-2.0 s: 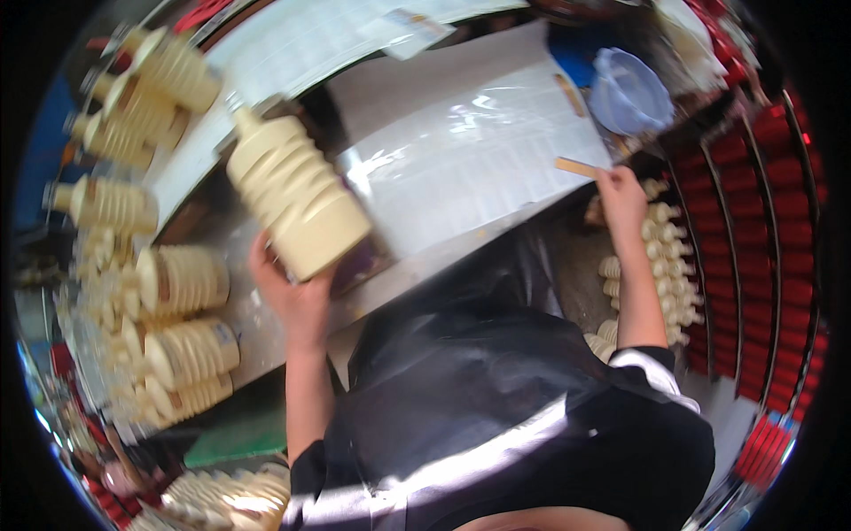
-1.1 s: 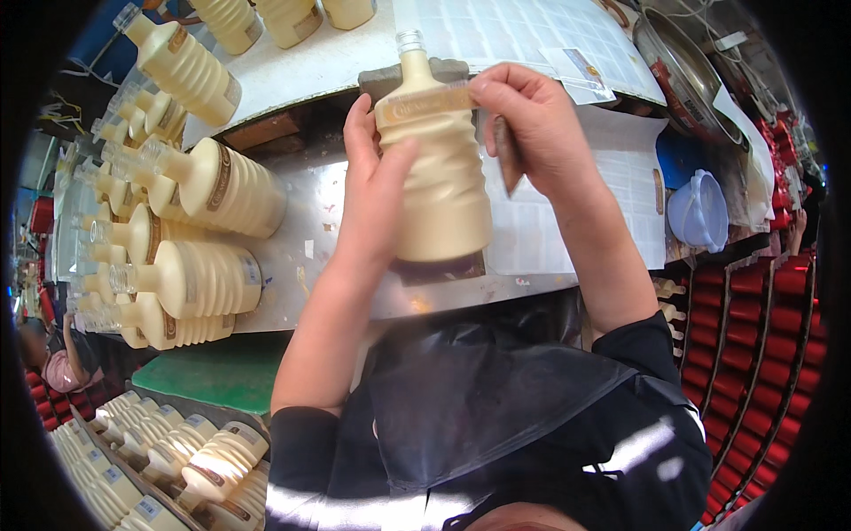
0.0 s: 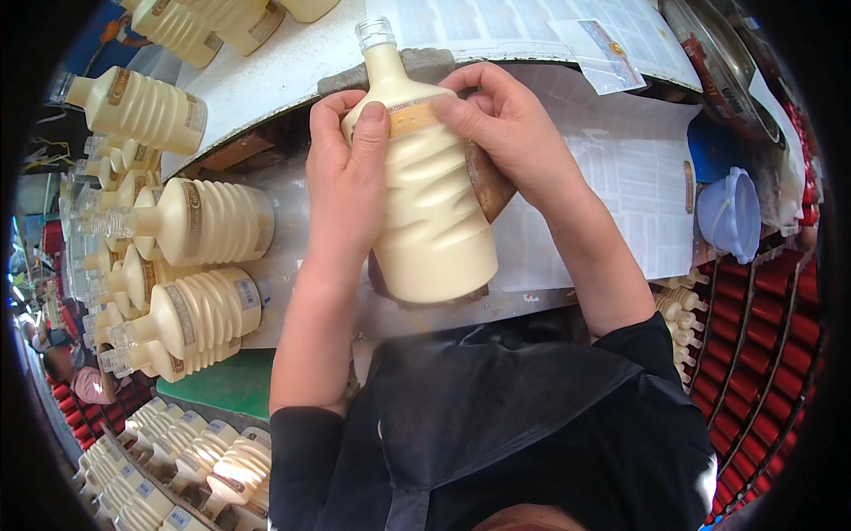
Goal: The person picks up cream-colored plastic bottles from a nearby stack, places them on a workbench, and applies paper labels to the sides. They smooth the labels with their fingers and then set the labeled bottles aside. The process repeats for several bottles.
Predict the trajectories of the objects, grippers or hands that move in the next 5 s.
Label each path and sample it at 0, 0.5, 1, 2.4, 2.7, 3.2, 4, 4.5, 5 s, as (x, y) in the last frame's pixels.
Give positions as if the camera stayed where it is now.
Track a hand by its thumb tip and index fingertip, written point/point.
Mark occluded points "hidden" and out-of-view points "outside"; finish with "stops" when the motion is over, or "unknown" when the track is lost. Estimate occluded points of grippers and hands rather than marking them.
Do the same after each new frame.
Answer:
gold label strip: (412, 117) (405, 117) (411, 117) (403, 119) (401, 122) (398, 123) (416, 114) (403, 123) (393, 123)
brown scraper card: (489, 186) (490, 187) (486, 185) (479, 189) (500, 178) (486, 187) (518, 188) (528, 214) (514, 221)
left hand: (370, 98)/(366, 102) (363, 100)/(364, 100) (382, 103)/(363, 92) (365, 105)/(369, 102) (324, 110)/(373, 102) (344, 117)/(383, 108) (437, 163)/(394, 117) (393, 178)/(385, 127) (372, 176)/(381, 131)
right hand: (436, 101)/(439, 97) (427, 107)/(440, 99) (433, 101)/(441, 101) (422, 109)/(446, 104) (435, 92)/(444, 95) (426, 109)/(450, 101) (477, 103)/(454, 102) (491, 146)/(456, 109) (484, 145)/(443, 100)

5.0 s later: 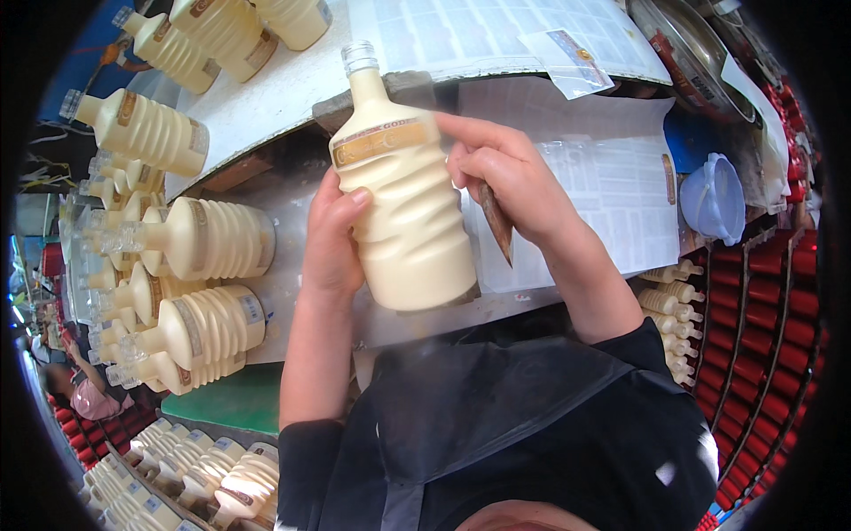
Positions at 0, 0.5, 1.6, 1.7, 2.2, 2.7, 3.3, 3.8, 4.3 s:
cream ribbed bottle: (403, 202) (408, 200) (411, 204) (409, 202) (403, 208) (416, 232) (411, 204) (414, 201) (416, 196)
gold label strip: (382, 141) (385, 138) (371, 142) (380, 140) (390, 136) (401, 132) (389, 137) (393, 138) (397, 136)
brown scraper card: (497, 223) (477, 186) (406, 123) (421, 125) (364, 150) (337, 182) (377, 93) (407, 72) (441, 87)
left hand: (365, 189)/(372, 149) (331, 137)/(370, 131) (334, 137)/(366, 122) (336, 135)/(366, 122) (298, 139)/(368, 117) (293, 142)/(374, 118) (302, 135)/(371, 115) (352, 137)/(373, 121) (426, 214)/(350, 138)
right hand: (465, 155)/(426, 118) (414, 117)/(411, 130) (414, 125)/(416, 92) (433, 127)/(435, 96) (410, 163)/(385, 154) (375, 195)/(346, 188) (391, 93)/(387, 60) (418, 76)/(420, 40) (452, 83)/(459, 51)

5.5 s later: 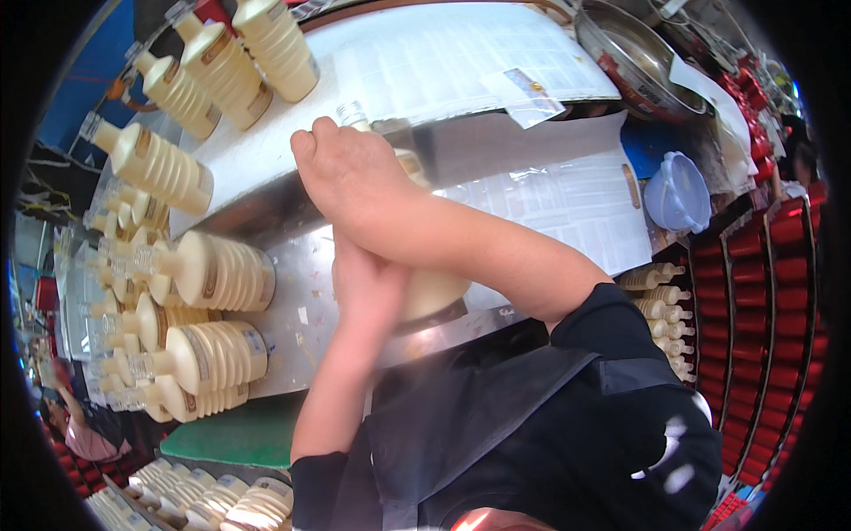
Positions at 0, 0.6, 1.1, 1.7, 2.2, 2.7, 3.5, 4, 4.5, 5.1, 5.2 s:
cream ribbed bottle: (423, 285) (395, 227) (390, 229) (394, 222) (395, 223) stops
gold label strip: (410, 165) (371, 180) (371, 177) (375, 173) (374, 175) (375, 170) stops
brown scraper card: hidden (544, 152) (550, 140) (563, 137) (560, 126) (558, 271) (506, 311) (495, 325) (501, 322) (503, 323) (495, 328)
translucent label with gold emblem: (533, 90) (533, 90) (526, 87) (526, 78) (515, 74) (449, 230) (417, 272) stops
left hand: (418, 232)/(361, 189) (393, 238)/(325, 196) (390, 247)/(324, 208) (409, 281)/(344, 232) (410, 280)/(349, 236) (388, 285)/(359, 250) (387, 278)/(353, 246) (405, 277)/(357, 243) (366, 284)/(350, 249) (364, 288)/(353, 254) (378, 284)/(360, 256)
right hand: (321, 171)/(317, 155) (545, 110)/(540, 122) (552, 96)/(558, 101) (554, 89)/(556, 87) (536, 75)/(536, 71) (466, 223)/(467, 217) (455, 254)/(458, 257) (433, 273)/(433, 249) (446, 262)/(437, 245) (451, 257)/(436, 241) (447, 264)/(437, 243)

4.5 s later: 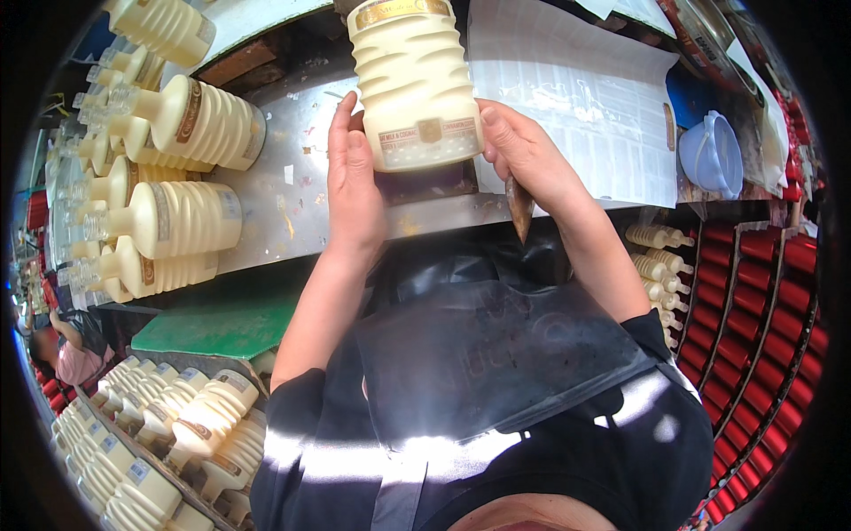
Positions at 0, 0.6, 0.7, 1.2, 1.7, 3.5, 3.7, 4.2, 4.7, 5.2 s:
brown scraper card: (519, 207) (520, 211) (508, 216) (513, 215) (511, 207) (427, 184) (439, 142) (398, 186) (473, 147) (416, 155)
left hand: (368, 127)/(355, 98) (365, 135)/(358, 104) (382, 132)/(366, 107) (386, 132)/(366, 109) unknown
right hand: (467, 118)/(457, 110) (473, 116)/(457, 106) (468, 126)/(457, 109) (467, 120)/(455, 105) (494, 103)/(469, 111) (469, 169)/(459, 156) (470, 165)/(457, 154) (428, 183)/(418, 158) (477, 128)/(491, 111) (436, 150)/(440, 124)

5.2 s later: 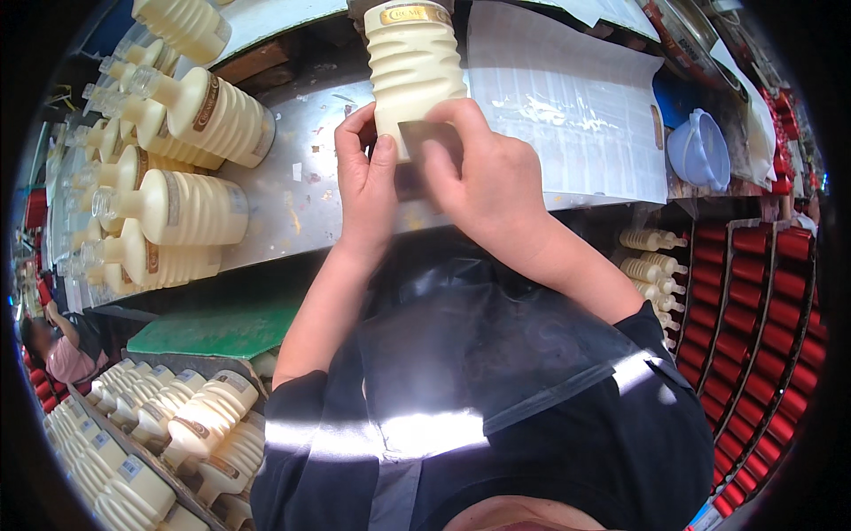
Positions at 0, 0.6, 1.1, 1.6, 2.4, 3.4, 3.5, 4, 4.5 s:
cream ribbed bottle: (418, 77) (418, 79) (417, 79) (418, 77) (421, 76) (419, 82) (408, 85) (331, 60) outside
gold label strip: (414, 15) (414, 15) (409, 17) (410, 16) (412, 16) (409, 23) (394, 30) (314, 26) outside
brown scraper card: (425, 146) (473, 154) (478, 156) (489, 145) (484, 94) (453, 128) (464, 133) (515, 155) (653, 226)
translucent label with gold emblem: (424, 132) (424, 134) (420, 130) (432, 126) (435, 126) (424, 148) (438, 152) (405, 121) hidden
left hand: (391, 136)/(376, 107) (431, 169)/(371, 97) (428, 157)/(371, 103) (410, 119)/(363, 88) (389, 117)/(375, 87) (359, 3)/(381, 9) (357, 1)/(375, 7) outside outside
right hand: (444, 142)/(448, 118) (480, 136)/(486, 119) (488, 135)/(491, 122) (495, 126)/(498, 111) (499, 79)/(505, 61) (481, 146)/(476, 132) (462, 186)/(447, 172) (533, 158)/(524, 130) (665, 222)/(663, 206)

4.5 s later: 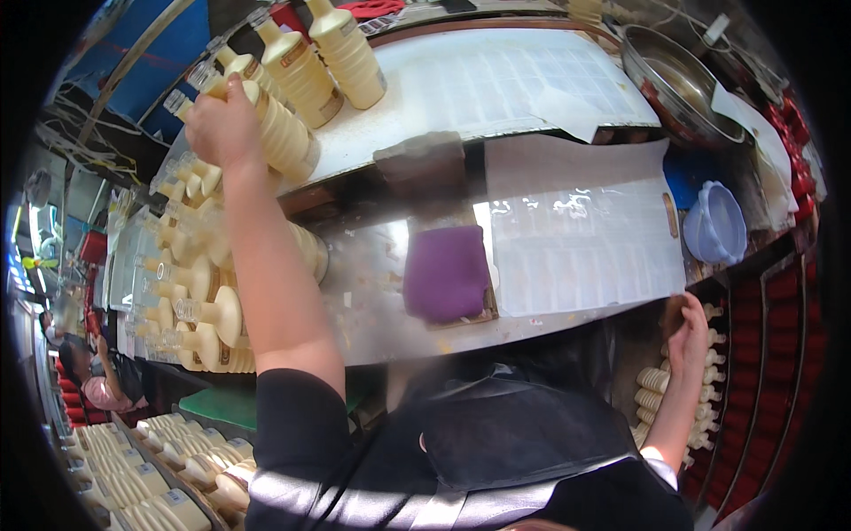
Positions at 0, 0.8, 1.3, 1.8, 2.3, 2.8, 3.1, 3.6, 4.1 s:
cream ribbed bottle: (273, 130) (267, 115) (269, 104) (266, 96) (247, 103) (275, 97) stops
gold label strip: (289, 158) (263, 102) (267, 91) (268, 82) hidden hidden hidden hidden hidden
brown scraper card: (673, 316) (415, 194) (368, 148) (367, 140) (360, 124) (659, 432) (611, 457) (598, 458) (695, 441)
cream ribbed bottle: hidden hidden hidden hidden hidden hidden hidden (612, 487) (674, 379)
cream ribbed bottle: (231, 142) (225, 138) (230, 124) (226, 113) (209, 104) (238, 114) stops
cream ribbed bottle: (300, 77) (300, 77) (298, 72) (300, 64) (296, 59) (299, 62) stops
left hand: (238, 75)/(217, 101) (310, 141)/(225, 175) (314, 123)/(231, 155) (310, 115)/(235, 137) (289, 104)/(222, 134) (373, 57)/(299, 45) (492, 79)/(440, 28) (486, 133)/(461, 95) (609, 340)/(636, 289)
right hand: (684, 310)/(682, 293) (377, 153)/(360, 135) (345, 130)/(323, 127) (335, 117)/(317, 117) (337, 99)/(334, 98) (673, 409)/(669, 418) (628, 445)/(625, 456) (615, 450)/(615, 455) (695, 406)/(702, 392)

